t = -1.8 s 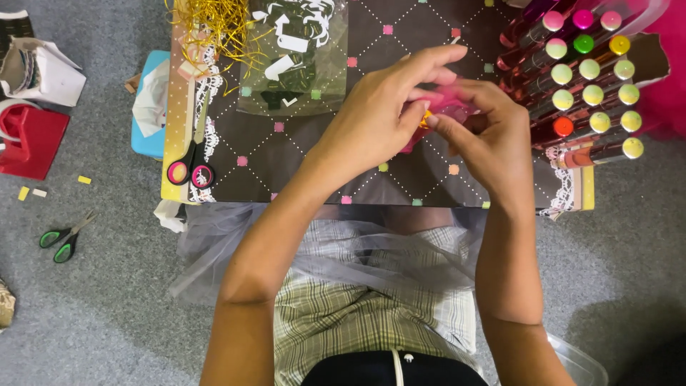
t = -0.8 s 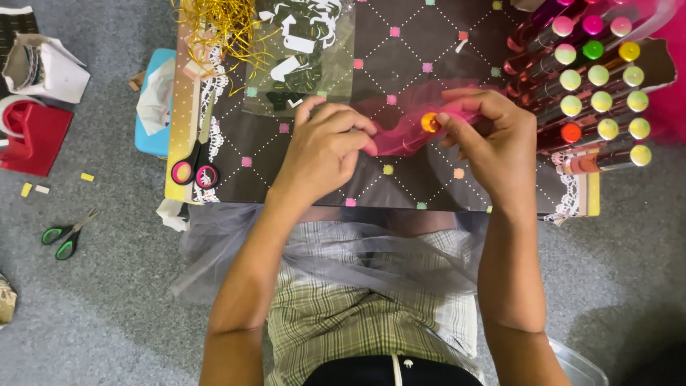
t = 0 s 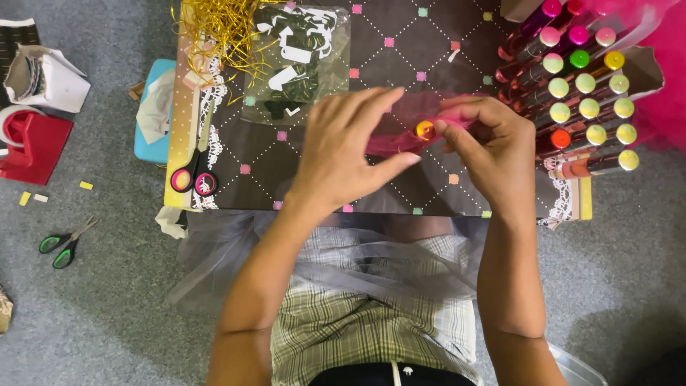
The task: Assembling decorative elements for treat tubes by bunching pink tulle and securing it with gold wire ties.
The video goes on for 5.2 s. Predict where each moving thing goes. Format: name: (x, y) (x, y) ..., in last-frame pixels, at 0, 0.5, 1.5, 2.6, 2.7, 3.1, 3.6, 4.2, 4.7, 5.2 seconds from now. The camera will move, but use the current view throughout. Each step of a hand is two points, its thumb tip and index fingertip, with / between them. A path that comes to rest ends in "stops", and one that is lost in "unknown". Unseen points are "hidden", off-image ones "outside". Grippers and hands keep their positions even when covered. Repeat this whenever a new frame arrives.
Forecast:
pink tulle wrapped around a gold-capped tube: (420, 127) (426, 121) (447, 129) (454, 133) (460, 134) (456, 138) (459, 138) (450, 133) (452, 128) (455, 129)
left hand: (414, 156)/(400, 92) (433, 140)/(433, 106) (433, 129)/(440, 128) (437, 124)/(447, 128) (437, 123)/(447, 127) (437, 125)/(446, 128) (437, 129)/(444, 133) (437, 130)/(445, 128) (444, 125)/(445, 125) (443, 124)/(446, 123)
right hand: (437, 119)/(443, 115) (434, 116)/(444, 112) (458, 140)/(466, 113) (492, 165)/(517, 146) (491, 160)/(513, 141) (518, 159)/(512, 148) (467, 177)/(472, 169) (430, 145)/(460, 100) (449, 123)/(459, 106) (477, 145)/(510, 103)

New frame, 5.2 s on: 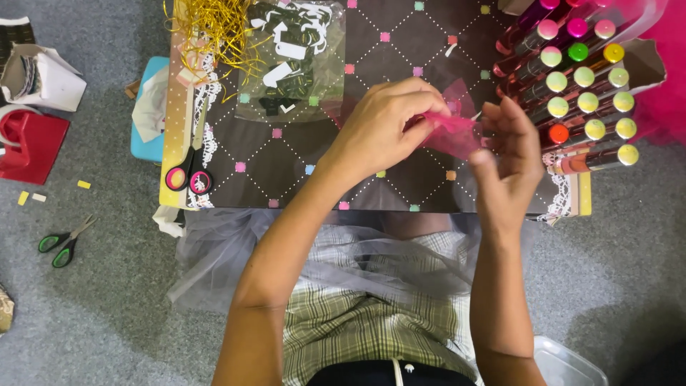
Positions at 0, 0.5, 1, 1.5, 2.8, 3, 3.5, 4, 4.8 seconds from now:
pink tulle wrapped around a gold-capped tube: (450, 127) (450, 128) (455, 128) (431, 126) (410, 123) (412, 122) (425, 116) (429, 112) (426, 120)
left hand: (438, 122)/(440, 121) (435, 116)/(446, 116) (446, 121)/(447, 123) (402, 108)/(407, 81) (326, 142)/(327, 129) (390, 147)/(377, 101) (411, 118)/(425, 99) (413, 109)/(427, 98) (390, 120)/(408, 78)
right hand: (472, 143)/(505, 100) (424, 137)/(450, 99) (413, 127)/(434, 114) (416, 126)/(430, 116) (417, 118)/(431, 109) (414, 120)/(427, 110) (417, 117)/(429, 106) (415, 116)/(425, 103) (410, 115)/(415, 109)

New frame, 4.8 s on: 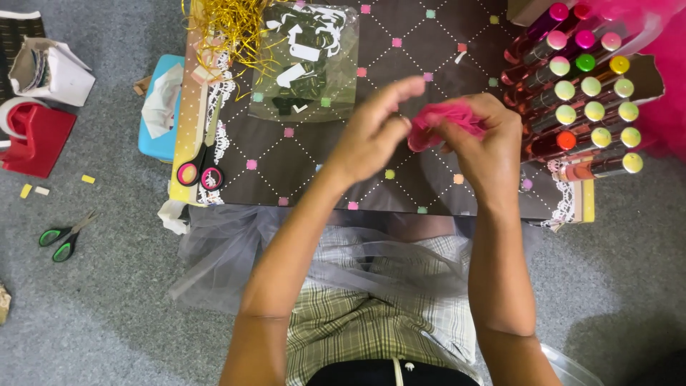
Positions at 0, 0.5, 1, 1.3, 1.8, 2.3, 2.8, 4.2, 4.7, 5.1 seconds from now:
pink tulle wrapped around a gold-capped tube: (442, 122) (454, 118) (454, 117) (448, 119) (455, 118) (455, 117) (438, 127) (303, 146) (283, 158) (289, 157)
left hand: (406, 122)/(425, 82) (424, 122)/(441, 87) (435, 126)/(448, 71) (432, 155)/(437, 86) (434, 143)/(447, 92) (439, 142)/(453, 124) (446, 148)/(446, 132) (308, 152)/(320, 140) (284, 158)/(299, 155) (288, 156)/(307, 157)
right hand: (427, 117)/(431, 112) (430, 117)/(440, 107) (434, 116)/(438, 110) (422, 119)/(432, 108) (421, 124)/(431, 108) (436, 122)/(443, 104) (437, 103)/(442, 97) (324, 88)/(322, 86) (233, 94)/(220, 90) (252, 15)/(243, 4)

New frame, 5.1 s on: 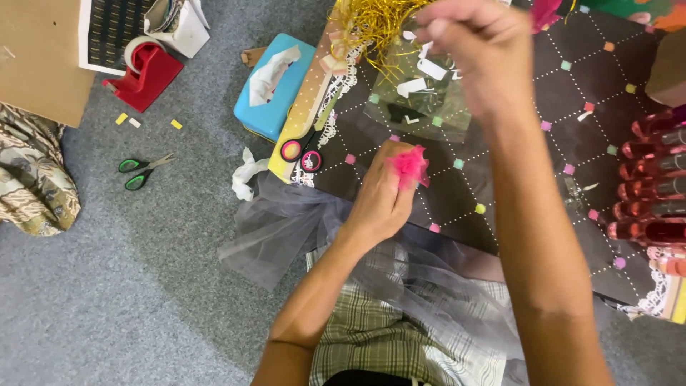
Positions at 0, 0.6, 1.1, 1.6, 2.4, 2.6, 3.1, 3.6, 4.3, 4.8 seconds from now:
pink tulle wrapped around a gold-capped tube: (408, 166) (415, 167) (413, 170) (416, 169) (425, 172) (427, 174) stops
tangled pile of gold wire ties: (378, 21) (378, 21) (389, 6) (383, 11) (388, 16) (388, 16) (388, 16) (365, 13) (376, 20) (362, 24)
left hand: (413, 166)/(422, 170) (420, 166)/(426, 171) (414, 167)/(422, 161) (420, 166)/(425, 164) (428, 169)/(433, 163) (428, 173)/(435, 162) (424, 177)/(431, 167) (421, 181)/(428, 166) (417, 183)/(426, 167) (427, 179)/(434, 167)
right hand: (428, 28)/(425, 15) (427, 56)/(413, 43) (361, 56)/(370, 62) outside outside outside/(459, 4) (397, 74)/(416, 54) (379, 8)/outside (379, 79)/(376, 89) outside

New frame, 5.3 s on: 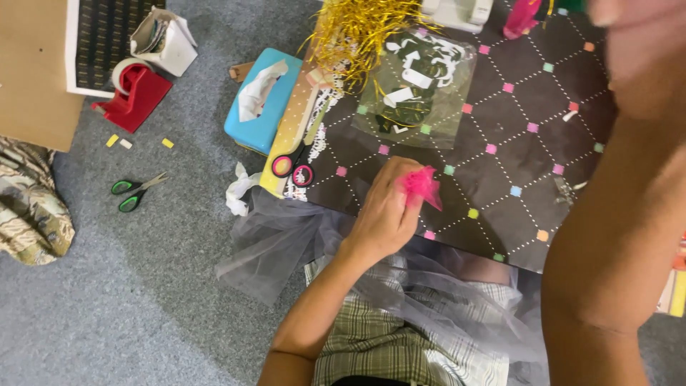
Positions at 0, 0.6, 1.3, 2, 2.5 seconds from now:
pink tulle wrapped around a gold-capped tube: (419, 187) (507, 140) (526, 128) (529, 128) (529, 133)
left hand: (423, 185)/(427, 178) (513, 145)/(515, 155) (527, 138)/(535, 137) (534, 132)/(540, 137) (538, 137)/(537, 150)

